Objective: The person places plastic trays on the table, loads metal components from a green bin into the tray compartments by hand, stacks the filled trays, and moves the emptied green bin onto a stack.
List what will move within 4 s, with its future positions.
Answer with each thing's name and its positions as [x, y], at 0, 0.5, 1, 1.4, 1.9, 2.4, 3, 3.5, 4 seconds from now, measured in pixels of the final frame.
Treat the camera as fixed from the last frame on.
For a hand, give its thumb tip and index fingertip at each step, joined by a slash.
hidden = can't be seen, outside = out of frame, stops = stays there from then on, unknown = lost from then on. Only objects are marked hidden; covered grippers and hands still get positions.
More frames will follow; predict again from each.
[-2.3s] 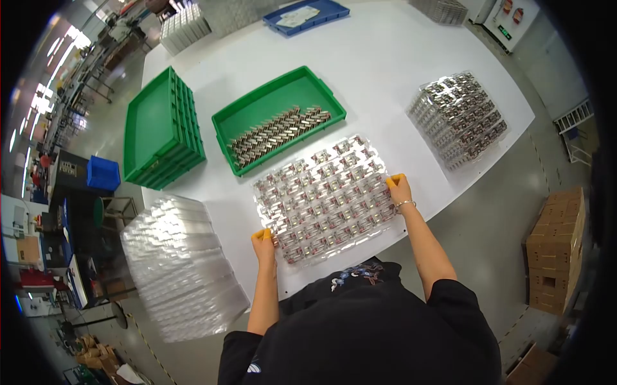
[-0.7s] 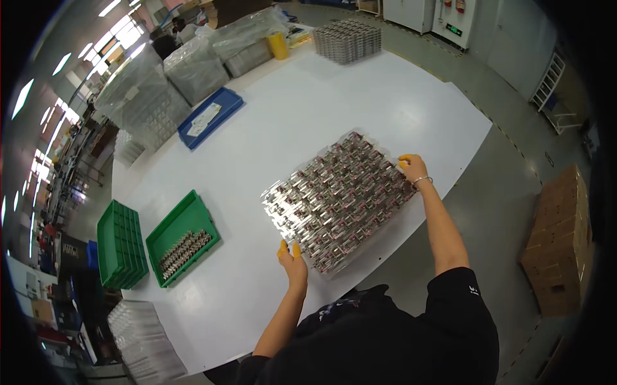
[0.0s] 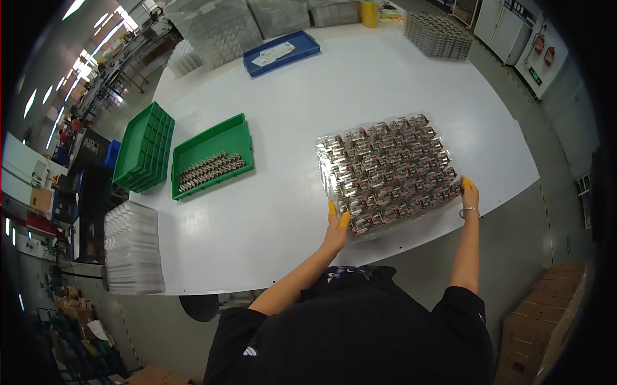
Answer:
clear plastic compartment tray: [118, 248] [118, 248] [118, 248] [118, 248] [121, 259] [115, 265] [140, 204] [220, 233] [217, 229]
left hand: [345, 212]/[328, 201] [345, 211]/[331, 199] [207, 252]/[201, 252] [151, 292]/[141, 301] [141, 289]/[124, 298] [138, 290]/[124, 290] [134, 272]/[135, 266] [178, 253]/[181, 251] [206, 248]/[197, 233]
right hand: [464, 178]/[459, 178] [465, 180]/[462, 177] [402, 157]/[412, 147] [144, 283]/[141, 282] [133, 288]/[135, 287] [80, 260]/[82, 259] [149, 186]/[145, 191] [269, 236]/[265, 236] [215, 152]/[217, 150]

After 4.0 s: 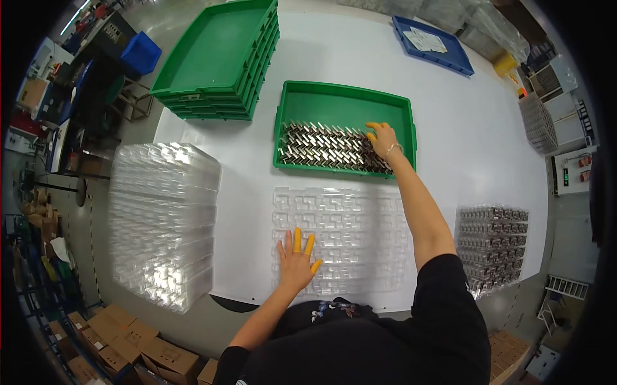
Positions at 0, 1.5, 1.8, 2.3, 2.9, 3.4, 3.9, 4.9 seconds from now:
handful of metal components: [371, 142] [293, 244] [277, 265] [279, 259] [282, 257] [284, 269] [300, 279] [301, 305]
small bunch of metal components: hidden [325, 129] [325, 132] [308, 192] [304, 207] [301, 229] [302, 220] [302, 220]
left hand: [319, 259]/[309, 235] [275, 225]/[295, 214] [255, 252]/[273, 238] [253, 246]/[276, 237] [252, 248]/[275, 238] [255, 262]/[277, 253] [273, 274]/[292, 268] [286, 293]/[303, 299]
right hand: [369, 131]/[368, 127] [323, 126]/[327, 121] [322, 129]/[325, 129] [312, 187]/[311, 182] [306, 215]/[299, 200] [302, 243]/[293, 228] [298, 268]/[294, 261] [300, 297]/[299, 294]

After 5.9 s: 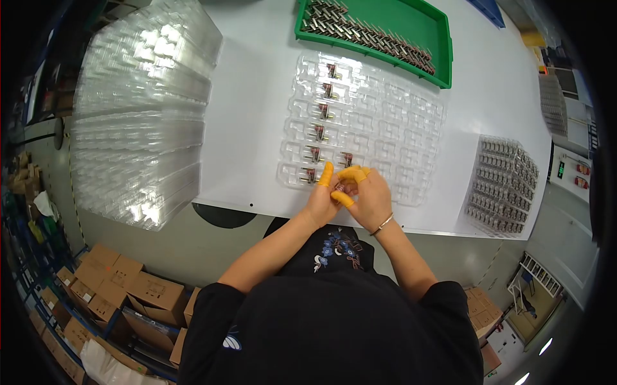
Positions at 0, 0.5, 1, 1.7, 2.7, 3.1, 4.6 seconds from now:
handful of metal components: hidden hidden [422, 53] [418, 36] [313, 106] [300, 122] hidden
small bunch of metal components: hidden hidden hidden [333, 7] [320, 6] [357, 84] [363, 100]
left hand: [332, 168]/[363, 173] [357, 161]/[356, 132] [357, 164]/[359, 137] [388, 102]/[381, 83] [292, 89]/[325, 84] [277, 105]/[314, 96] unknown
right hand: [348, 184]/[348, 176] [364, 139]/[360, 128] [424, 45]/[421, 40] [418, 31]/[416, 32] [318, 1]/outside [361, 78]/[358, 71] [378, 85]/[370, 66]

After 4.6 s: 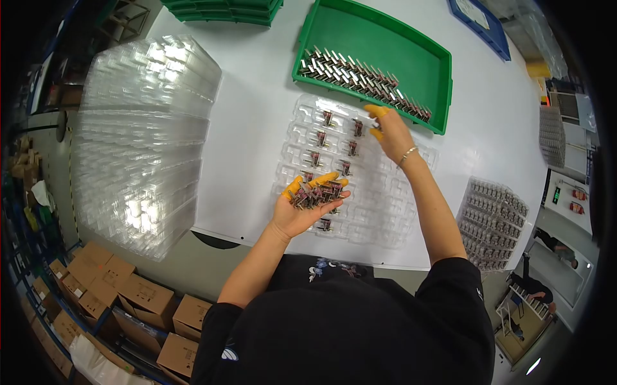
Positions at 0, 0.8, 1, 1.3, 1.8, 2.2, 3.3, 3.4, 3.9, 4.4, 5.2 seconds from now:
handful of metal components: hidden [338, 188] [338, 190] [337, 195] [336, 201] [331, 203] [364, 230] [363, 232] hidden hidden hidden
right hand: [369, 135]/[363, 115] [390, 164]/[389, 157] [387, 161]/[387, 156] [378, 183]/[377, 177] [381, 177]/[382, 171] [378, 199]/[380, 193] [368, 232]/[370, 223] [366, 231]/[368, 223] [411, 164]/[413, 155] [380, 68]/[379, 60] [374, 69]/[373, 66]

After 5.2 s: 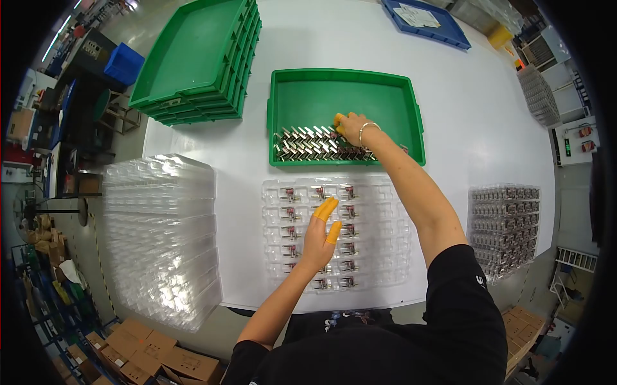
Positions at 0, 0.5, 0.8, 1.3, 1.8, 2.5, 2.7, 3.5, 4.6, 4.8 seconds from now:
handful of metal components: [339, 133] [337, 130] [302, 193] [299, 226] [307, 249] [322, 258] [328, 263] [349, 283] [353, 301] [363, 303]
small bunch of metal components: hidden hidden [312, 132] [300, 134] [385, 186] [377, 207] [379, 210] [376, 217] stops
left hand: [342, 226]/[337, 204] [322, 188]/[325, 176] [291, 176]/[310, 171] [281, 221]/[307, 211] [291, 238]/[317, 231] [303, 244]/[331, 238] unknown
right hand: [338, 130]/[338, 126] [340, 123]/[339, 119] [305, 180]/[305, 174] [303, 135]/[304, 129] [385, 178]/[383, 174] [380, 212]/[372, 198] [386, 221]/[377, 207] [376, 274]/[374, 266] [372, 289]/[373, 282] [377, 300]/[378, 293]

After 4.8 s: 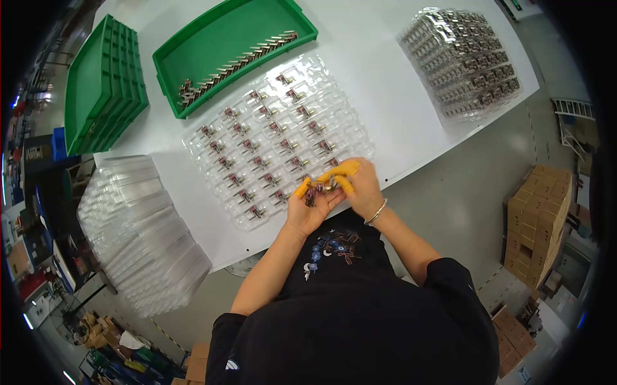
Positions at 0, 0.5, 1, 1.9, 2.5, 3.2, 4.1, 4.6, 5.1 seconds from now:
handful of metal components: [316, 191] [328, 177] [306, 174] [343, 114] hidden hidden hidden hidden hidden
small bunch of metal components: hidden hidden [286, 35] [286, 35] [280, 39] [328, 77] [314, 78] stops
left hand: [305, 182]/[329, 176] [330, 161]/[345, 164] [305, 159]/[324, 157] [340, 118]/[321, 100] [355, 135]/[347, 114] [348, 127]/[348, 120] [348, 124]/[347, 119] [345, 126]/[345, 121] [344, 129]/[345, 120]
right hand: [336, 181]/[333, 174] [353, 147]/[354, 136] [336, 141]/[334, 128] [348, 114]/[341, 108] [280, 32]/[277, 27] [326, 69]/[321, 70] [306, 66]/[292, 61] [322, 84]/[319, 76] [329, 90]/[328, 83]

